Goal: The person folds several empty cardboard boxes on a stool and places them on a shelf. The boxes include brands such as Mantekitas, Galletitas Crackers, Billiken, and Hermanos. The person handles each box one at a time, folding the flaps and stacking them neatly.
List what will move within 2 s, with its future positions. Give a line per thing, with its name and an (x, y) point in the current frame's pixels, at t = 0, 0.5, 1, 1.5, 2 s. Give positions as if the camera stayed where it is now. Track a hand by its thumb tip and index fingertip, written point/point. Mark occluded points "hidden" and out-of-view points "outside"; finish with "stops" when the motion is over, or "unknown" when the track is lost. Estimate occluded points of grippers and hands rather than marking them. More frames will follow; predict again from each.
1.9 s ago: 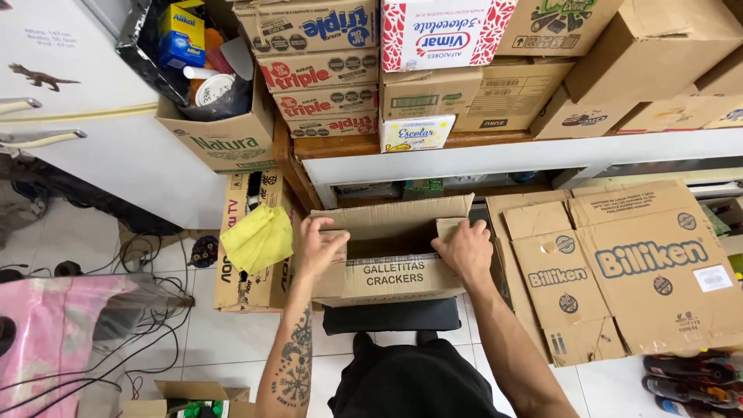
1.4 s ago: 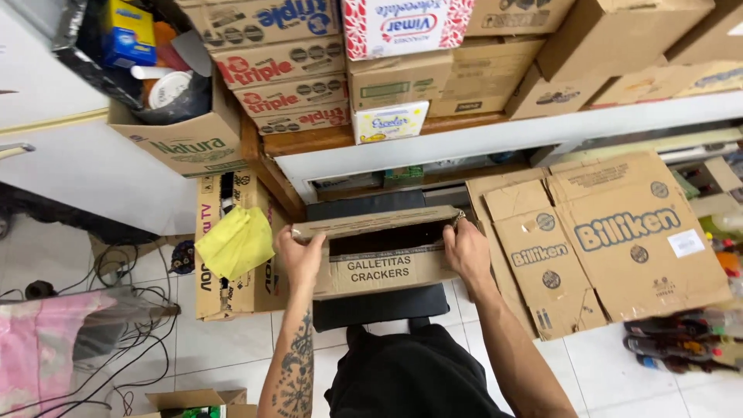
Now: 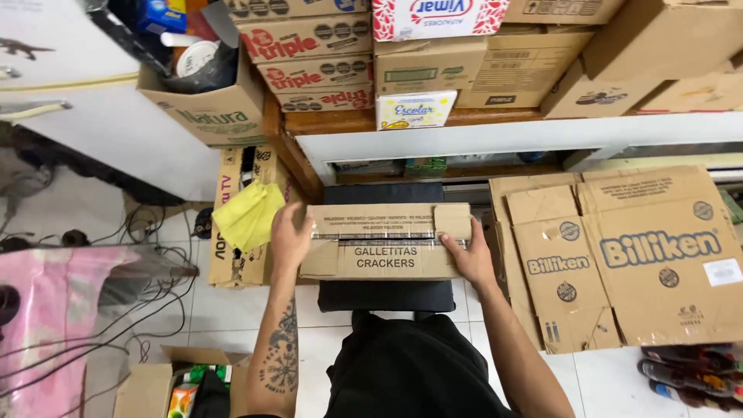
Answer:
Galletitas Crackers cardboard box: (385, 242) (394, 242) (405, 259) (448, 327) (645, 401)
left hand: (313, 212)/(304, 204) (327, 230)/(307, 240) (346, 271)/(313, 273) (347, 341)/(327, 299) (501, 307)/(491, 263)
right hand: (439, 233)/(470, 214) (442, 227)/(465, 209) (455, 241)/(472, 218) (563, 358)/(566, 312) outside

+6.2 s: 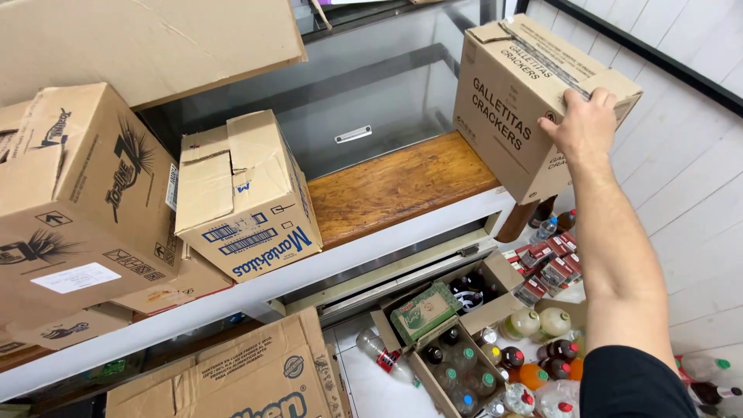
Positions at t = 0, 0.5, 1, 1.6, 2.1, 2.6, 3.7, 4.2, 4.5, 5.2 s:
Galletitas Crackers cardboard box: (536, 107) (537, 111) (526, 154) hidden hidden hidden hidden hidden hidden hidden
Billiken cardboard box: (238, 381) (238, 381) (238, 381) outside outside outside outside outside outside outside
right hand: (535, 119)/(565, 100) (534, 130)/(585, 87) (408, 325)/(419, 305) outside/(337, 412) outside/(341, 412) outside outside outside outside outside

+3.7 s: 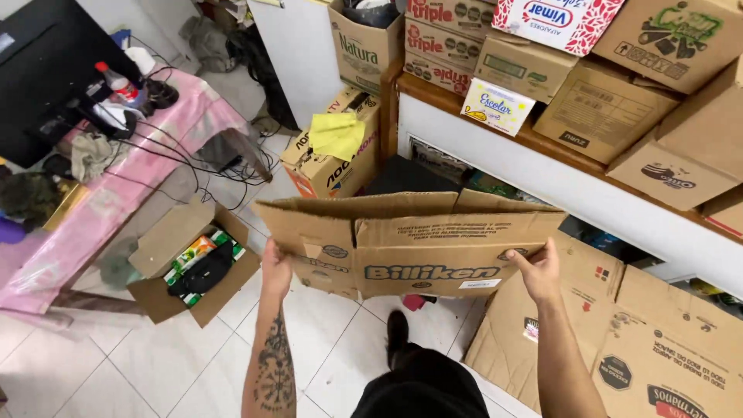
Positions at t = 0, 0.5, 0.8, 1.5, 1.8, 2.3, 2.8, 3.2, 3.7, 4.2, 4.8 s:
Billiken cardboard box: (409, 246) (414, 189) (416, 163) (386, 125) (389, 129) (402, 150) (405, 153) (407, 154) (407, 150) (410, 154) (402, 150)
left hand: (294, 254)/(285, 229) (324, 173)/(318, 144) (341, 117)/(352, 116) (363, 110)/(386, 105) (362, 117)/(384, 109) (399, 143)/(385, 120) (387, 144)/(387, 142) (379, 157)/(393, 158) (413, 166)/(413, 140) (395, 142)/(402, 129) (365, 130)/(369, 154)
right hand: (507, 253)/(526, 237) (489, 254)/(512, 238) (477, 253)/(492, 251) (427, 239)/(436, 237) (440, 209)/(443, 222) (441, 191)/(481, 208) (465, 202)/(470, 221) (483, 209)/(476, 222) (486, 206)/(476, 214) (445, 191)/(474, 182) (499, 198)/(477, 209)

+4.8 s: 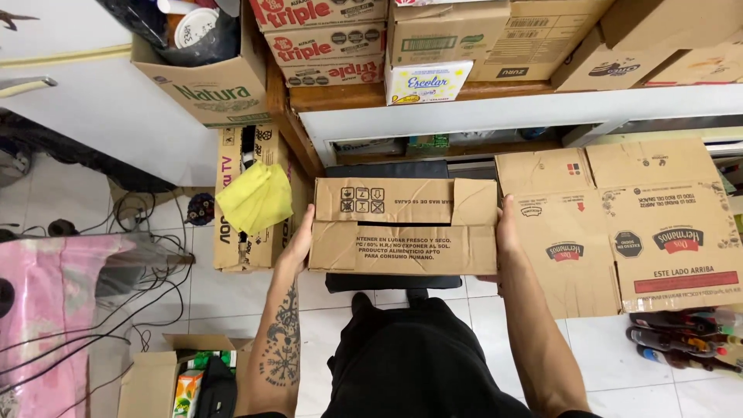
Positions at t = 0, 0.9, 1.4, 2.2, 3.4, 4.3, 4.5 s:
Billiken cardboard box: (404, 226) (403, 211) (409, 224) (400, 230) (406, 234) stops
left hand: (312, 200)/(322, 211) (279, 222)/(291, 200) (314, 228)/(309, 226) (323, 212)/(343, 185) (339, 203)/(328, 192) (370, 217)/(373, 206) (379, 218)/(379, 205)
right hand: (513, 198)/(479, 207) (459, 255)/(493, 204) (465, 269)/(496, 221) (463, 262)/(470, 246) (477, 220)/(489, 215) (487, 208)/(491, 199) (483, 211)/(489, 204)

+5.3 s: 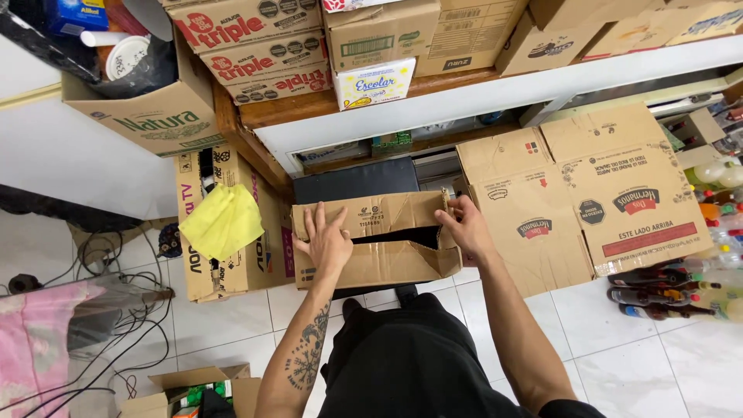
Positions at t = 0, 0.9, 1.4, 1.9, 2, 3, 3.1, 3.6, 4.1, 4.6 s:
Billiken cardboard box: (376, 239) (378, 239) (382, 237) (385, 236) (385, 236) (392, 248) (398, 247) (441, 240) (579, 246) (671, 248)
left hand: (345, 235)/(345, 211) (352, 248)/(327, 220) (327, 247)/(293, 216) (327, 247)/(300, 230) (326, 246)/(299, 234) (336, 264)/(317, 257) (341, 269)/(324, 258) (394, 277)/(376, 252) (650, 269)/(621, 231) outside
right hand: (434, 212)/(448, 203) (417, 230)/(440, 210) (426, 222)/(449, 213) (425, 224)/(448, 215) (426, 224)/(448, 215) (474, 226)/(481, 219) (486, 236)/(493, 226) (606, 310)/(599, 280) outside outside

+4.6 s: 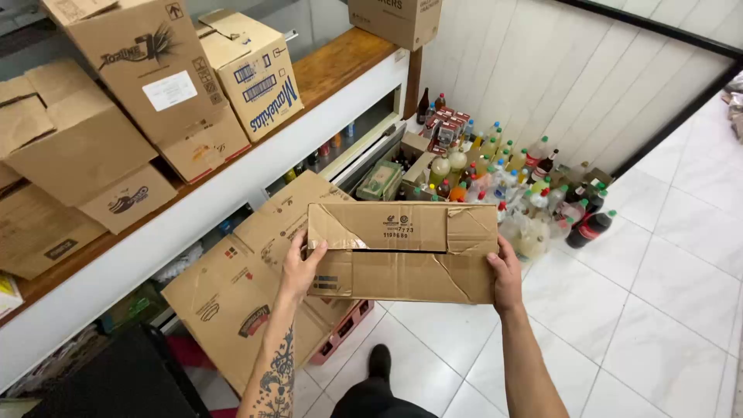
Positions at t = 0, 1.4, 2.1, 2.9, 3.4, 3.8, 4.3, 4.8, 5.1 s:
Billiken cardboard box: (403, 252) (361, 76) (354, 41) (351, 44) (363, 40) (363, 40) hidden hidden hidden
Dos Hermanos flattened cardboard box: (250, 284) (250, 284) (250, 284) (250, 284) (250, 284) (250, 284) (300, 278) (304, 273) (308, 267)
left hand: (330, 242)/(310, 225) (344, 5)/outside (389, 10)/outside (373, 15)/(352, 13) (349, 150)/(341, 152) (325, 230)/(314, 241) (313, 303)/(301, 314) (315, 308)/(307, 318) (307, 318)/(298, 328)
right hand: (489, 250)/(490, 228) (422, 50)/(437, 37) (394, 5)/(404, 3) (386, 14)/outside (392, 119)/(390, 101) (376, 197)/(369, 192) (372, 222)/(365, 212) (356, 215)/(355, 216) (367, 220)/(360, 216)

